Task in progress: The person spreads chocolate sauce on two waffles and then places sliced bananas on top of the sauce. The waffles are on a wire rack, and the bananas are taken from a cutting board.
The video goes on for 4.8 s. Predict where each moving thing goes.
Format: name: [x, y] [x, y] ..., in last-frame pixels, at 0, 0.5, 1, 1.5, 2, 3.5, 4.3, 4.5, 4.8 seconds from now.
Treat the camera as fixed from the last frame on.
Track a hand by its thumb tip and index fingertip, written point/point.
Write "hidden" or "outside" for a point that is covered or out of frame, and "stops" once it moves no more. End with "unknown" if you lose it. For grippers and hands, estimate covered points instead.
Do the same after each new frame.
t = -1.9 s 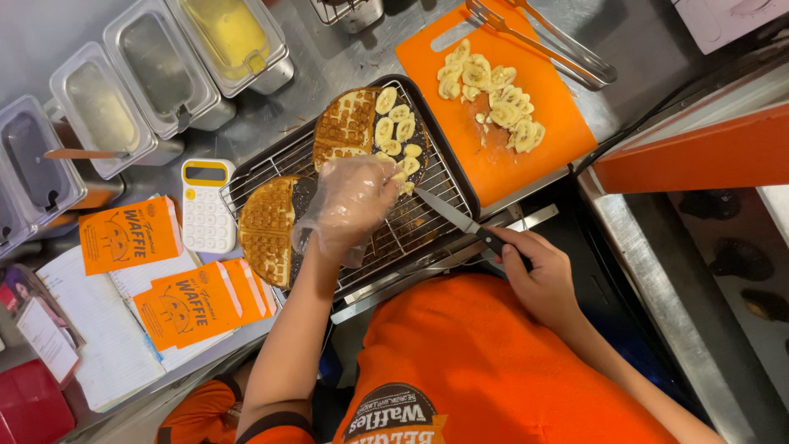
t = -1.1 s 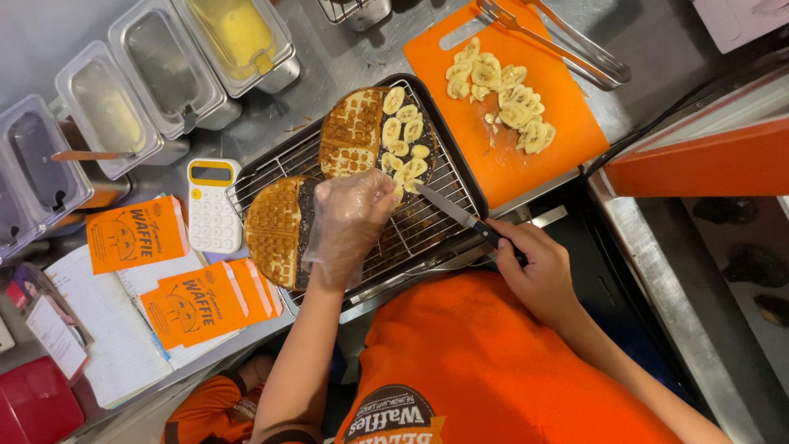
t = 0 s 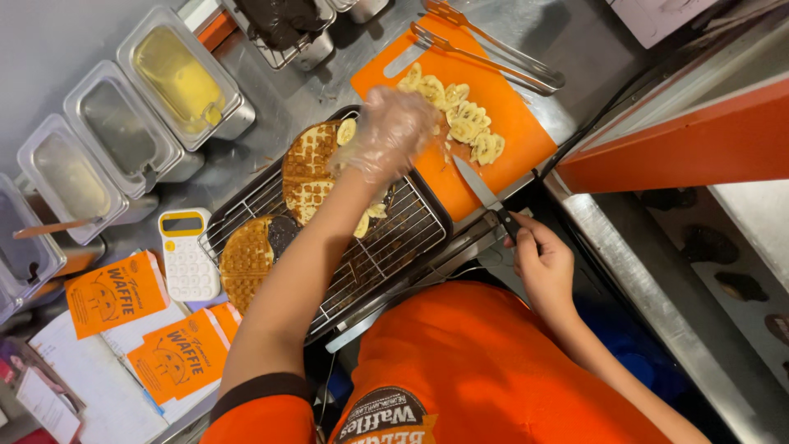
black-handled knife: [494, 206] [487, 194] [486, 195] [443, 196] [443, 196] [462, 187] [429, 197] [423, 200] [414, 207]
round waffle with chocolate sauce: [335, 174] [335, 174] [335, 174] [335, 174] [339, 177] [354, 174] [322, 183] stops
round waffle with chocolate sauce: [263, 257] [263, 257] [263, 257] [263, 257] [263, 257] [263, 257] [260, 262] [263, 271] [240, 278]
left hand: [416, 125]/[428, 121] [422, 116]/[423, 99] [382, 140]/[381, 143] [379, 149]/[381, 149] [323, 184]/[284, 176] [390, 182]/[354, 142] [238, 256]/[200, 243] [237, 268]/[214, 258] [203, 285]/[193, 274]
right hand: [521, 230]/[508, 213] [512, 219]/[500, 202] [512, 220]/[499, 202] [468, 214]/[457, 196] [470, 213]/[459, 195] [485, 216]/[480, 191] [465, 213]/[450, 196] [456, 216]/[442, 198] [445, 221]/[428, 202]

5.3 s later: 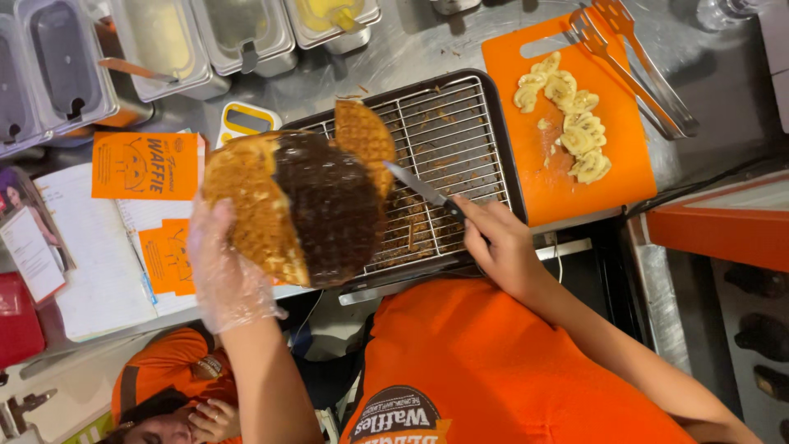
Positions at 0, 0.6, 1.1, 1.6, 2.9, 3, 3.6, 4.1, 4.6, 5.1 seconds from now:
black-handled knife: [443, 202] [569, 237] [589, 251] [614, 258] [547, 196] [542, 194] [538, 189] [527, 192] [557, 198] [547, 224]
round waffle with chocolate sauce: [365, 148] [354, 174] stops
round waffle with chocolate sauce: [291, 207] [453, 182] stops
small bunch of banana slices: hidden [594, 177] [594, 177] [600, 174] [490, 137] [487, 137] [484, 140] [486, 137] [506, 156] [510, 160]
left hand: [235, 204]/[223, 160] [434, 160]/[420, 134] [516, 147]/[525, 137] [583, 177]/[602, 156] [499, 154]/[467, 141] [497, 153]/[466, 140] [477, 135]/[466, 133] [479, 124]/[480, 114] [512, 147]/[509, 137] [515, 153]/[514, 141]
right hand: [469, 224]/[459, 195] [588, 268]/[585, 244] [606, 284]/[604, 262] [622, 295]/[621, 272] [573, 226]/[566, 205] [569, 219]/[562, 199] [564, 216]/[558, 194] [547, 219]/[546, 194] [575, 228]/[575, 204] [571, 253]/[572, 230]

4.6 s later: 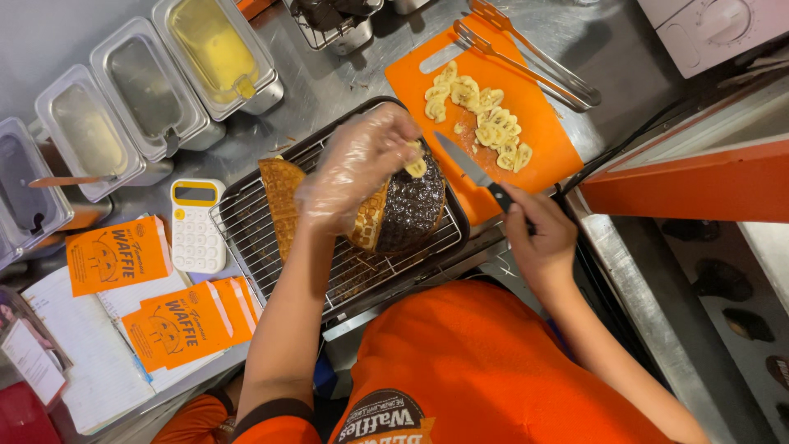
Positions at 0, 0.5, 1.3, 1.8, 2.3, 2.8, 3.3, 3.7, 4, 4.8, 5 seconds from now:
black-handled knife: [488, 184] [486, 210] [484, 205] [563, 230] [565, 223] [551, 222] [541, 222] [549, 220] [548, 224] [549, 227] [513, 237]
small bunch of banana slices: [413, 160] [429, 161] stops
few banana slices: hidden hidden hidden [526, 155] [532, 157] [414, 166] [411, 182] stops
small clump of banana slices: hidden hidden hidden hidden hidden [514, 154] [514, 154] [514, 154] [502, 157] [466, 167] [436, 189]
left hand: [421, 150]/[417, 141] [437, 152]/[432, 142] [414, 158]/[411, 151] [455, 134]/[460, 131] [529, 160]/[537, 145] [415, 157]/[406, 162] [408, 164]/[403, 170] [488, 160]/[505, 144] [491, 167]/[518, 146] [470, 167]/[462, 166] [433, 185]/[427, 178]
right hand: [512, 207]/[505, 186] [515, 232]/[509, 210] [513, 227]/[507, 207] [582, 262]/[573, 240] [582, 254]/[579, 231] [572, 252]/[565, 229] [563, 250]/[554, 229] [567, 250]/[561, 229] [567, 253]/[563, 231] [569, 257]/[560, 234] [542, 261]/[531, 242]

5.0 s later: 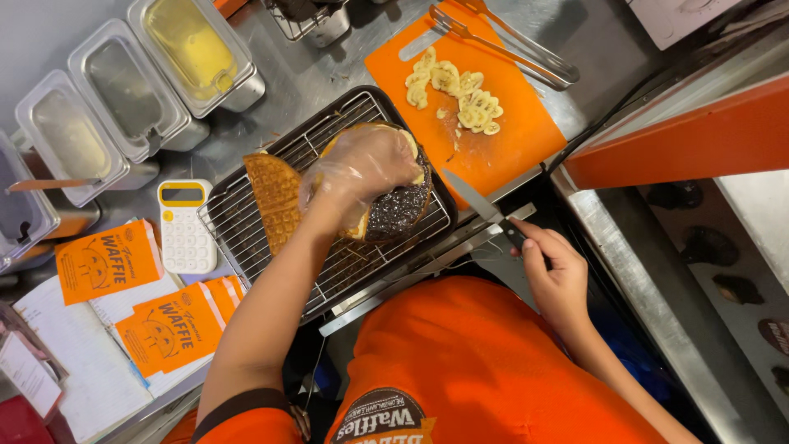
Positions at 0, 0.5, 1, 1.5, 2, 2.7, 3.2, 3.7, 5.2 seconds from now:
black-handled knife: [498, 218] [473, 209] [477, 212] [460, 216] [460, 217] [457, 217] [455, 225] [446, 220] [502, 208]
small clump of banana slices: [417, 174] [416, 169] [409, 187] [408, 181] [401, 184] stops
left hand: [414, 171]/[408, 165] [417, 151]/[409, 152] [404, 177]/[399, 179] [400, 157]/[394, 162] [379, 188]/[371, 189] [372, 181]/[372, 180] [370, 193]/[368, 197] [359, 178]/[361, 168] [437, 98]/[436, 75]
right hand: [528, 241]/[516, 222] [499, 229]/[492, 208] [504, 233]/[495, 211] [489, 235]/[480, 212] [487, 235]/[478, 210] [484, 238]/[475, 212] [483, 245]/[473, 220] [475, 239]/[464, 213] [527, 231]/[520, 212]

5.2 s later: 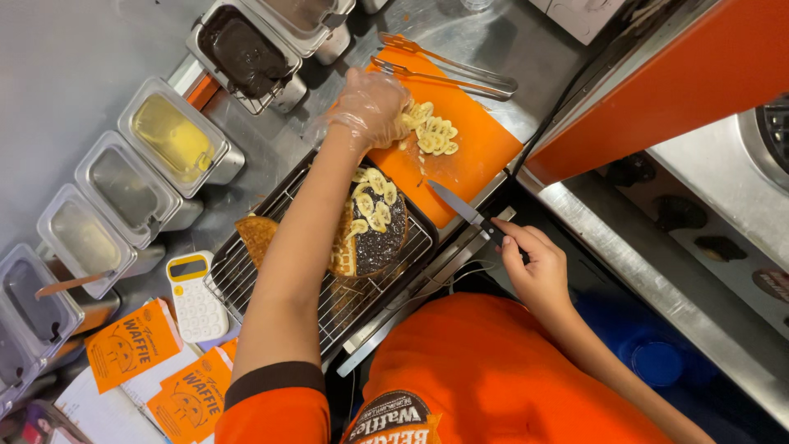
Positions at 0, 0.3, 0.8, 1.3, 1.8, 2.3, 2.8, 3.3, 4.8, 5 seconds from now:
black-handled knife: [478, 221] [484, 219] [478, 231] [465, 250] [452, 251] [445, 261] [429, 266] [435, 262] [466, 244] [453, 250]
handful of banana slices: [402, 113] [395, 96] [362, 202] [387, 213] [372, 215] [338, 238] [341, 249] [351, 249] [386, 226] [393, 223]
left hand: [402, 133]/[397, 113] [411, 105]/[408, 94] [372, 194]/[378, 186] [399, 216]/[393, 201] [366, 200]/[370, 194] [340, 236]/[345, 228] [347, 246]/[346, 243] [348, 245]/[349, 238] [390, 218]/[391, 216] [392, 215]/[393, 212]
right hand: [505, 239]/[496, 222] [512, 237]/[501, 221] [511, 246]/[496, 230] [497, 264]/[483, 247] [480, 269]/[467, 248] [478, 279]/[461, 259] [464, 280]/[444, 259] [471, 275]/[452, 255] [496, 258]/[483, 240] [485, 265]/[472, 246]

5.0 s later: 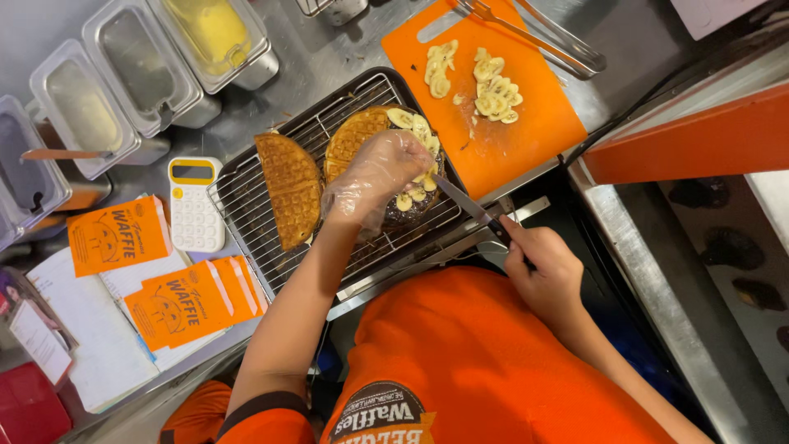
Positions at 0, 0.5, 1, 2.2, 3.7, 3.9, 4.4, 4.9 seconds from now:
black-handled knife: [486, 218] [486, 218] [448, 229] [448, 243] [531, 174] [532, 187] [521, 184] [526, 194]
handful of banana slices: [427, 175] [403, 191] [386, 199] [397, 196] stops
left hand: [426, 166]/[428, 163] [402, 172]/[399, 171] [383, 187]/[381, 188] [375, 200]/[371, 196] [444, 93]/[443, 95] [422, 191]/[421, 187] [417, 192]/[422, 192] [453, 85]/[409, 81]
right hand: [516, 242]/[509, 219] [514, 240]/[507, 219] [482, 251]/[467, 225] [485, 263]/[469, 239] [556, 203]/[547, 182] [555, 210]/[547, 190] [547, 211]/[536, 191] [550, 220]/[540, 200]

